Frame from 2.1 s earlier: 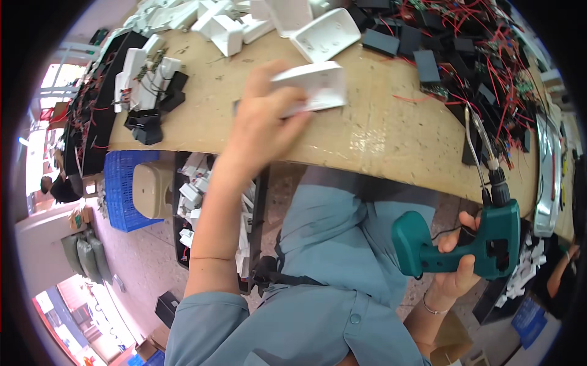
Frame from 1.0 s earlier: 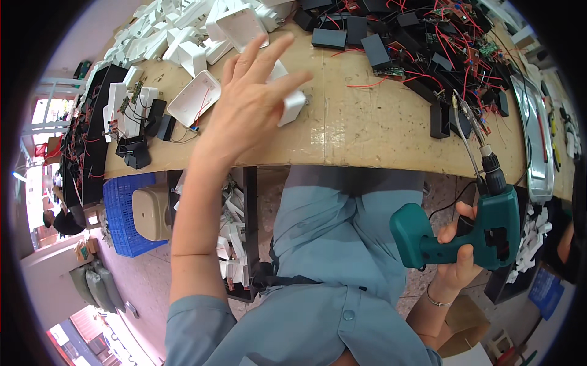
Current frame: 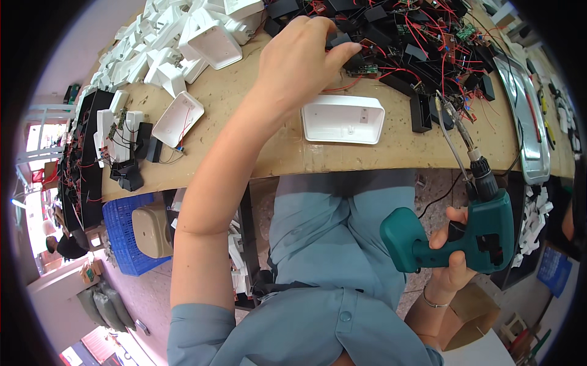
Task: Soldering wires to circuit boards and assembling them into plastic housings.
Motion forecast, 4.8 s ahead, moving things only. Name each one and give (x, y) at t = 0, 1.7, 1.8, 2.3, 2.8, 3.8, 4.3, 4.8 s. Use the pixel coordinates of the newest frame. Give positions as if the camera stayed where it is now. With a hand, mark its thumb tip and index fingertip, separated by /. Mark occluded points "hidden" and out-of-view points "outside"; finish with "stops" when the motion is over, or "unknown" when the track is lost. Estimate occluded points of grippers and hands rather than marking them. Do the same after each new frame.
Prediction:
teal soldering gun: (479, 234) (482, 218) (478, 212) (434, 162) (426, 175) (449, 168) (457, 264) (437, 247)
black box with wired circuit board: (344, 49) (216, 110) (214, 112) (204, 119) (243, 145) (246, 151) stops
left hand: (356, 48)/(333, 36) (227, 100)/(225, 85) (253, 90)/(250, 69) (282, 101)/(280, 95) (333, 169)/(334, 161) (343, 153)/(351, 144) (341, 147)/(343, 140) (341, 126)/(338, 121)
right hand: (459, 257)/(474, 204) (464, 246)/(468, 188) (459, 241)/(461, 180) (433, 187)/(407, 129) (433, 213)/(391, 148) (452, 200)/(424, 141) (416, 294)/(440, 238) (394, 270)/(426, 226)

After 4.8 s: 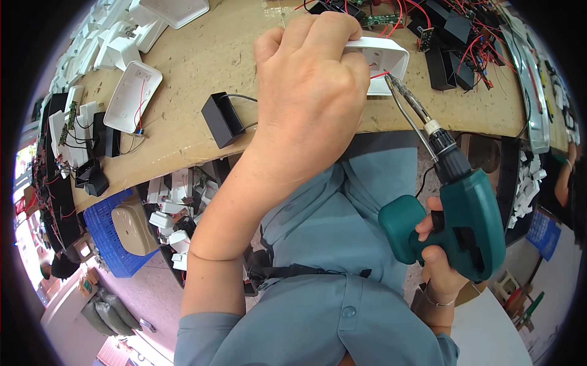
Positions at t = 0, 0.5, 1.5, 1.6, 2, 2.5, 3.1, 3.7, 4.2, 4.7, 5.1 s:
teal soldering gun: (466, 222) (460, 210) (459, 206) (460, 206) (460, 208) (460, 211) (461, 214) (461, 214) (487, 250) (489, 241) (489, 236)
white plastic housing: (369, 66) (368, 66) (374, 67) (380, 68) (378, 67) (375, 68) (376, 67) (376, 67) (377, 67) (371, 66) (354, 66)
left hand: (350, 77)/(346, 70) (368, 51)/(373, 45) (376, 62)/(371, 57) (364, 73)/(360, 69) (379, 58)/(377, 52) (383, 55)/(380, 48) (372, 64)/(367, 59) unknown
right hand: (423, 252)/(449, 196) (415, 241)/(440, 188) (414, 238)/(432, 201) (416, 235)/(437, 193) (413, 240)/(440, 187) unknown

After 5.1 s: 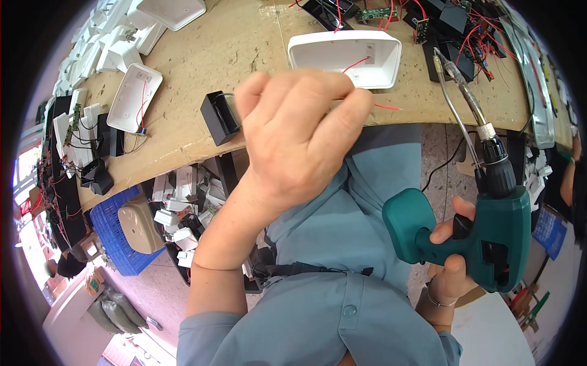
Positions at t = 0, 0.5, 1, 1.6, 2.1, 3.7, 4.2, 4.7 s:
teal soldering gun: (493, 232) (492, 236) (473, 223) (468, 202) (466, 193) (462, 199) (460, 202) (477, 228)
white plastic housing: (345, 59) (345, 59) (364, 58) (367, 57) (367, 57) (371, 58) stops
left hand: (348, 113)/(360, 96) (350, 83)/(354, 74) (331, 69)/(331, 65) (327, 66)/(327, 64) (329, 66)/(329, 64) (345, 65)/(339, 58) unknown
right hand: (452, 263)/(484, 199) (452, 265)/(478, 199) (429, 258)/(450, 197) (425, 237)/(446, 179) (421, 221)/(439, 178) (410, 231)/(440, 177) (411, 230)/(436, 190) (431, 256)/(459, 195)

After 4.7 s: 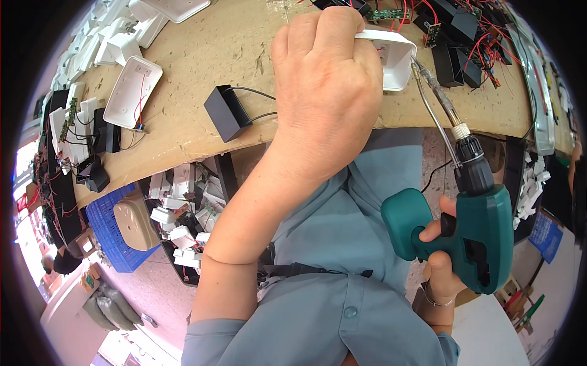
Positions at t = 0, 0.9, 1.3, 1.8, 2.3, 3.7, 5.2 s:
teal soldering gun: (478, 233) (512, 213) (507, 208) (506, 204) (500, 208) (508, 222) (453, 120)
white plastic housing: (381, 59) (260, 71) (31, 175) (59, 130) stops
white plastic housing: (178, 7) (178, 7) (178, 7) (178, 7) outside (312, 69) (322, 66)
black box with wired circuit board: (227, 113) (79, 167) (46, 192) (88, 191) (88, 191) hidden hidden
black box with wired circuit board: hidden hidden hidden hidden hidden outside (118, 61)
left hand: (359, 66)/(353, 58) (199, 112)/(178, 82) (34, 183)/(37, 175) unknown
right hand: (432, 260)/(461, 200) (487, 242)/(501, 179) (482, 233)/(499, 170) (478, 230)/(493, 164) (472, 234)/(489, 168) (484, 250)/(496, 185) (462, 155)/(412, 74)

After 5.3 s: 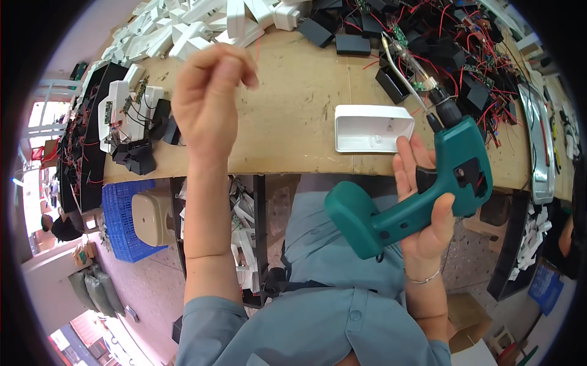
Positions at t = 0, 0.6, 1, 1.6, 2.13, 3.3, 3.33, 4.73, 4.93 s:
teal soldering gun: (456, 174) (494, 189) (497, 242) (463, 255) (458, 242) (456, 239) (456, 239) (462, 254) (462, 264)
white plastic housing: (373, 129) (381, 130) (381, 130) (391, 127) (396, 128) stops
black box with wired circuit board: (231, 74) (279, 142) (283, 142) stops
left hand: (216, 56)/(225, 48) (383, 174)/(394, 167) (376, 165)/(384, 155) (373, 139)/(370, 140) (374, 139)/(371, 136) (375, 143)/(376, 136) (376, 143)/(376, 136) (379, 146)/(383, 135) (379, 148)/(384, 134)
right hand: (461, 197)/(434, 140) (488, 219)/(467, 157) (477, 270)/(483, 209) (433, 282)/(444, 236) (426, 266)/(447, 227) (408, 270)/(433, 238) (408, 269)/(433, 237) (417, 281)/(452, 234) (421, 287)/(450, 242)

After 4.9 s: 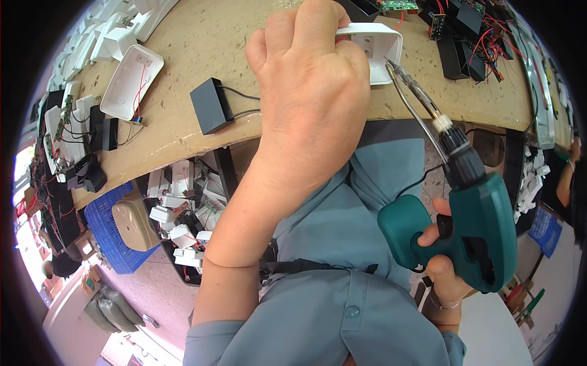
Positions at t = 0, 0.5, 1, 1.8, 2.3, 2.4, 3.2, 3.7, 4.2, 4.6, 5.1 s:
teal soldering gun: (477, 231) (493, 243) (488, 242) (462, 219) (461, 205) (461, 202) (461, 200) (461, 202) (456, 211) (478, 231) (491, 227)
white plastic housing: (367, 53) (345, 56) (345, 56) (367, 53) (370, 53) (370, 53) (372, 53) (373, 54) (371, 54) (371, 52) outside
black box with wired circuit board: (212, 106) (199, 91) (212, 105) (214, 104) (214, 104) (215, 103) (215, 103) (215, 104) (214, 106) (216, 103) (132, 132)
left hand: (348, 85)/(351, 65) (329, 85)/(323, 63) (343, 95)/(358, 79) (357, 60)/(350, 58) (363, 47)/(357, 42) (364, 44)/(360, 39) (377, 54)/(374, 46) (383, 70)/(380, 60) (385, 83)/(383, 71) (389, 87)/(387, 73) (229, 34)/(218, 24)
right hand: (429, 266)/(457, 200) (455, 277)/(477, 205) (445, 277)/(465, 208) (419, 255)/(437, 192) (418, 235)/(434, 180) (415, 230)/(433, 178) (407, 231)/(427, 192) (409, 237)/(440, 176) (404, 245)/(434, 182) (430, 262)/(454, 195) (458, 247)/(482, 189)

